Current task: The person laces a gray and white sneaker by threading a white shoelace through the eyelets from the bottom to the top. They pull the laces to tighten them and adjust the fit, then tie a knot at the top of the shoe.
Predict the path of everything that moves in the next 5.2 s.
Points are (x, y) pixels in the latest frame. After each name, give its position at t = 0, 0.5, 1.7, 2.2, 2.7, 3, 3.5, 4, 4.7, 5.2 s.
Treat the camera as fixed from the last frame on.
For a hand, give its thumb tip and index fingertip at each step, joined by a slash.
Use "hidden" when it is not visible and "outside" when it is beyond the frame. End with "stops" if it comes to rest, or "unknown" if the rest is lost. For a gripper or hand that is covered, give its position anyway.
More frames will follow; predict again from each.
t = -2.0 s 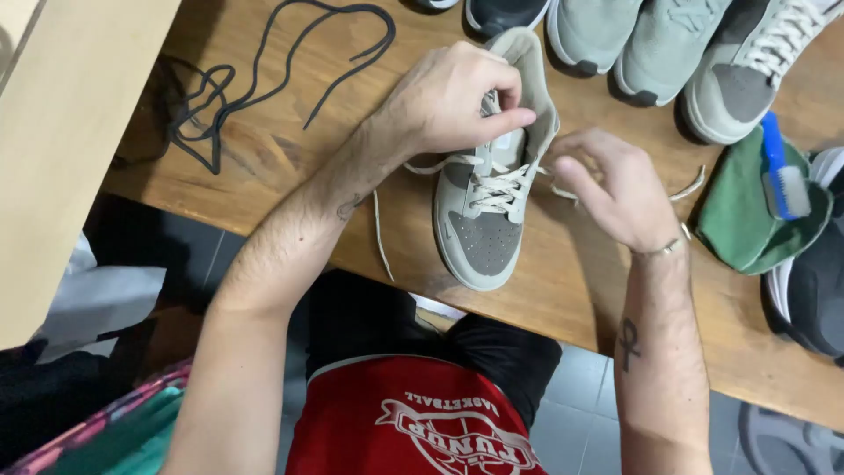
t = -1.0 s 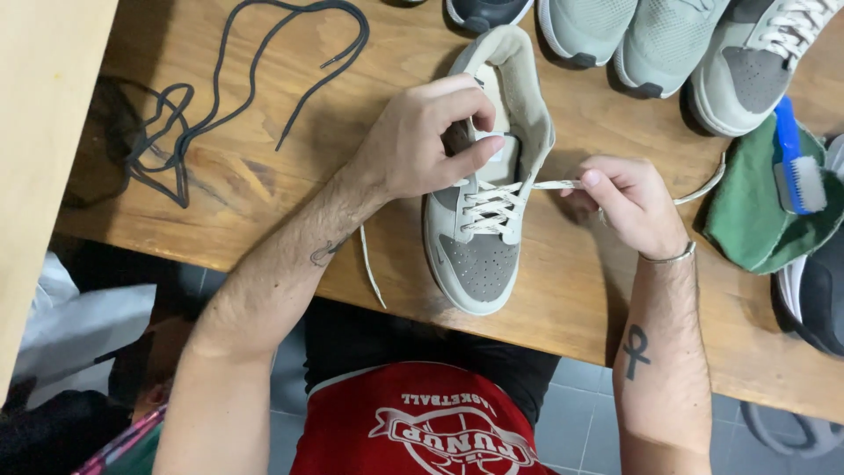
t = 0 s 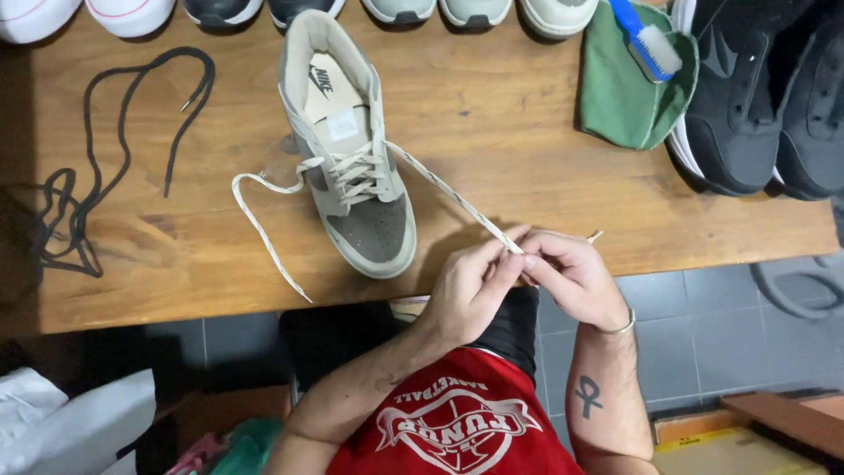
gray and white Nike sneaker: (346, 148) (346, 148) (346, 148) (346, 148) (346, 148) (346, 148) (346, 148) (346, 148) (346, 148) (357, 161)
white shoelace: (376, 165) (386, 167) (378, 167) (382, 166) (381, 167) (378, 168) (385, 167) (386, 167) (375, 167) (364, 179)
left hand: (515, 252)/(528, 226) (477, 218)/(496, 224) (501, 233)/(517, 241) (466, 211)/(486, 226) (493, 229)/(507, 248) (469, 214)/(489, 232) (469, 212)/(487, 231) (470, 213)/(487, 231) (479, 224)/(494, 235) (317, 102)/(275, 160)
right hand: (520, 256)/(524, 282) (612, 301)/(605, 325) (542, 247)/(531, 245) (577, 277)/(571, 305) (528, 262)/(510, 244) (518, 268)/(515, 290) (604, 339)/(603, 344) (645, 338)/(623, 328) (635, 307)/(633, 295) (506, 173)/(507, 182)

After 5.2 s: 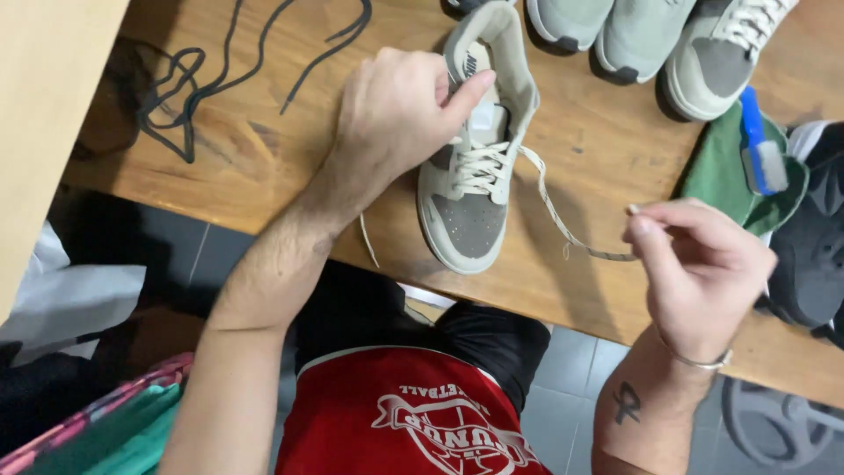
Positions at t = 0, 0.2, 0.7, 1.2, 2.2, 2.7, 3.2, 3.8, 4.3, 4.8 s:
white shoelace: (491, 164) (484, 163) (463, 160) (461, 167) (476, 146) (476, 163) (481, 149) (477, 156) stops
left hand: (489, 76)/(424, 112) (496, 97)/(434, 112) (461, 95)/(429, 121) (453, 89)/(444, 119) outside outside (440, 34)/(436, 66) (463, 110)/(445, 127) (440, 98)/(427, 108) (460, 138)/(446, 178)
right hand: (635, 209)/(634, 218) (554, 152)/(548, 163) (477, 119)/(475, 119) (470, 123)/(471, 125) (553, 100)/(527, 136) (565, 113)/(535, 134) (544, 123)/(528, 110) (540, 121)/(527, 100) (542, 119)/(532, 97) (538, 109)/(547, 74)

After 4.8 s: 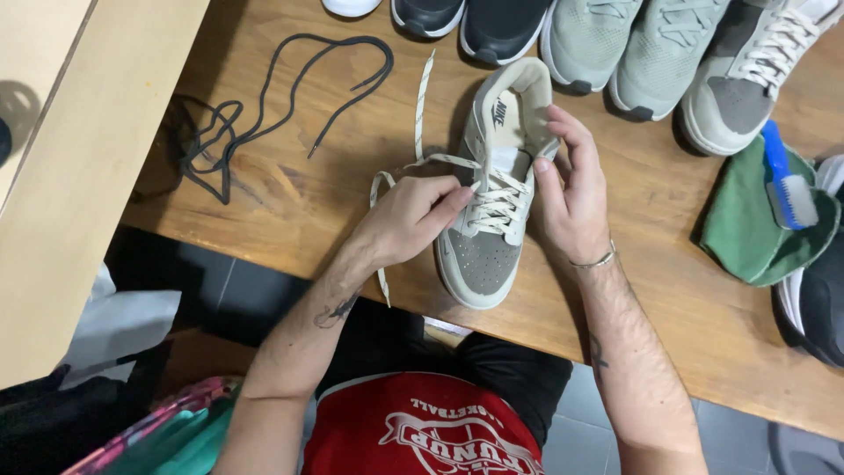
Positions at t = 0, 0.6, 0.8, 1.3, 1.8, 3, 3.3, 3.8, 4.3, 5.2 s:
white shoelace: (489, 203) (471, 212) (481, 211) (476, 208) (471, 212) (477, 208) (483, 204) (482, 202) (495, 224) (491, 209)
left hand: (467, 187)/(454, 223) (437, 353)/(437, 366) (445, 374)/(433, 380) (444, 269)/(425, 299) (430, 275)/(427, 305) (495, 385)/(509, 371) (495, 364)/(504, 354) (493, 335)/(506, 338) (515, 202)/(520, 201) (526, 163)/(522, 177)
right hand: (541, 158)/(549, 125) (450, 305)/(415, 299) (456, 300)/(431, 311) (455, 366)/(428, 381) (471, 356)/(461, 338) (500, 357)/(478, 360) (494, 346)/(485, 370) (497, 335)/(489, 371) (553, 165)/(545, 138) (553, 176)/(552, 156)

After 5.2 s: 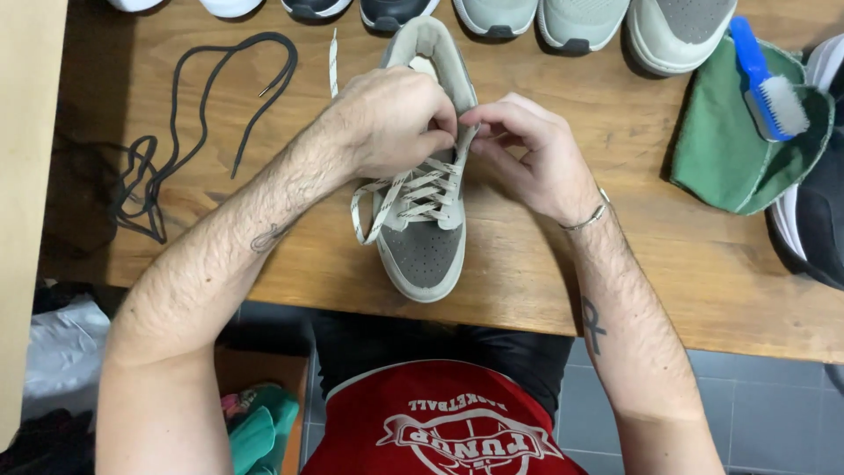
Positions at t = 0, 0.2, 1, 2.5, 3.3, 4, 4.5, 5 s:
gray and white Nike sneaker: (427, 165) (428, 165) (424, 164) (408, 163) (410, 164) (414, 157) (406, 169) (396, 174)
white shoelace: (419, 193) (420, 192) (418, 194) (428, 177) (433, 176) (429, 170) (426, 182) (413, 187)
left hand: (443, 135)/(446, 151) (440, 141)/(444, 154) (449, 143)/(439, 158) (387, 79)/(362, 59) (363, 66)/(382, 110) (361, 62)/(378, 115) (325, 49)/(357, 65) (390, 99)/(361, 143)
right hand: (473, 144)/(463, 123) (477, 144)/(464, 123) (468, 151)/(475, 155) (489, 127)/(490, 134) (534, 161)/(532, 188) (798, 279)/(764, 300) (839, 251)/(709, 286) (436, 118)/(446, 138)

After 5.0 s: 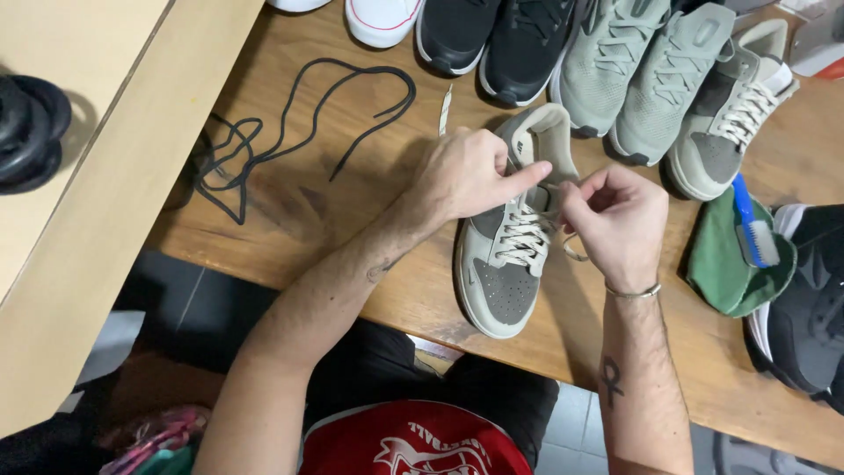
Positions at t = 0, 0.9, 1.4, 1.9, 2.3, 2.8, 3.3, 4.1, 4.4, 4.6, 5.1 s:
white shoelace: (525, 236) (511, 231) (514, 231) (514, 233) (513, 231) (519, 216) (520, 211) (518, 220) (518, 219) (517, 224) (506, 225)
left hand: (545, 164)/(492, 189) (499, 171)/(475, 187) (497, 170)/(489, 177) (501, 191)/(494, 175) (498, 185)/(494, 182) (439, 113)/(412, 129) (330, 32)/(330, 49) (478, 164)/(462, 185) (396, 191)/(378, 212) (343, 239)/(362, 235) (489, 162)/(492, 167)
right hand: (564, 187)/(572, 205) (515, 184)/(513, 183) (506, 189)/(508, 196) (511, 186)/(511, 188) (513, 190)/(511, 172) (590, 144)/(552, 183) (593, 154)/(550, 181) (570, 178)/(550, 188) (570, 176)/(552, 188) (569, 171)/(550, 187) (504, 192)/(519, 184)

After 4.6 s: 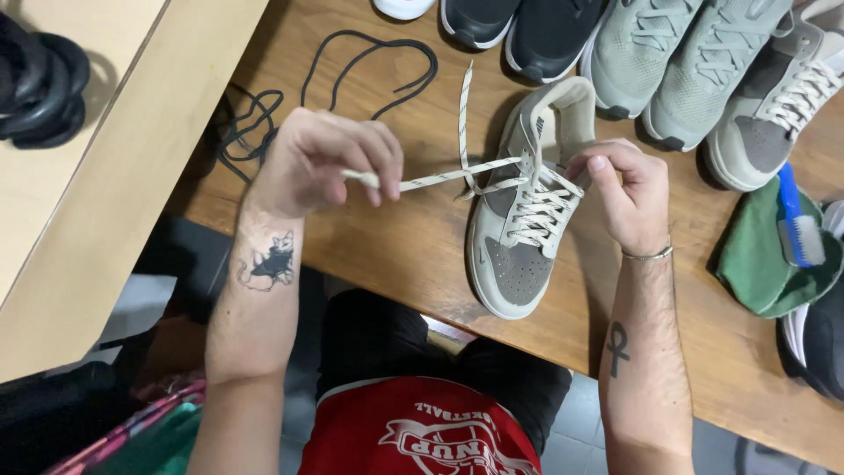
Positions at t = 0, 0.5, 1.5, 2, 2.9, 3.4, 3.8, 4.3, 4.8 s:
left hand: (348, 208)/(371, 208) (507, 140)/(510, 146) (518, 153)/(511, 165) (522, 152)/(521, 159) (520, 111)/(522, 140) (517, 111)/(532, 128) (511, 106)/(513, 123) (480, 186)/(484, 177) (500, 186)/(488, 194)
right hand: (592, 152)/(571, 169) (521, 172)/(538, 165) (526, 167)/(533, 156) (538, 154)/(532, 147) (671, 99)/(673, 104) (598, 112)/(595, 110) (578, 111)/(580, 103) (550, 137)/(540, 134) (558, 190)/(561, 172)

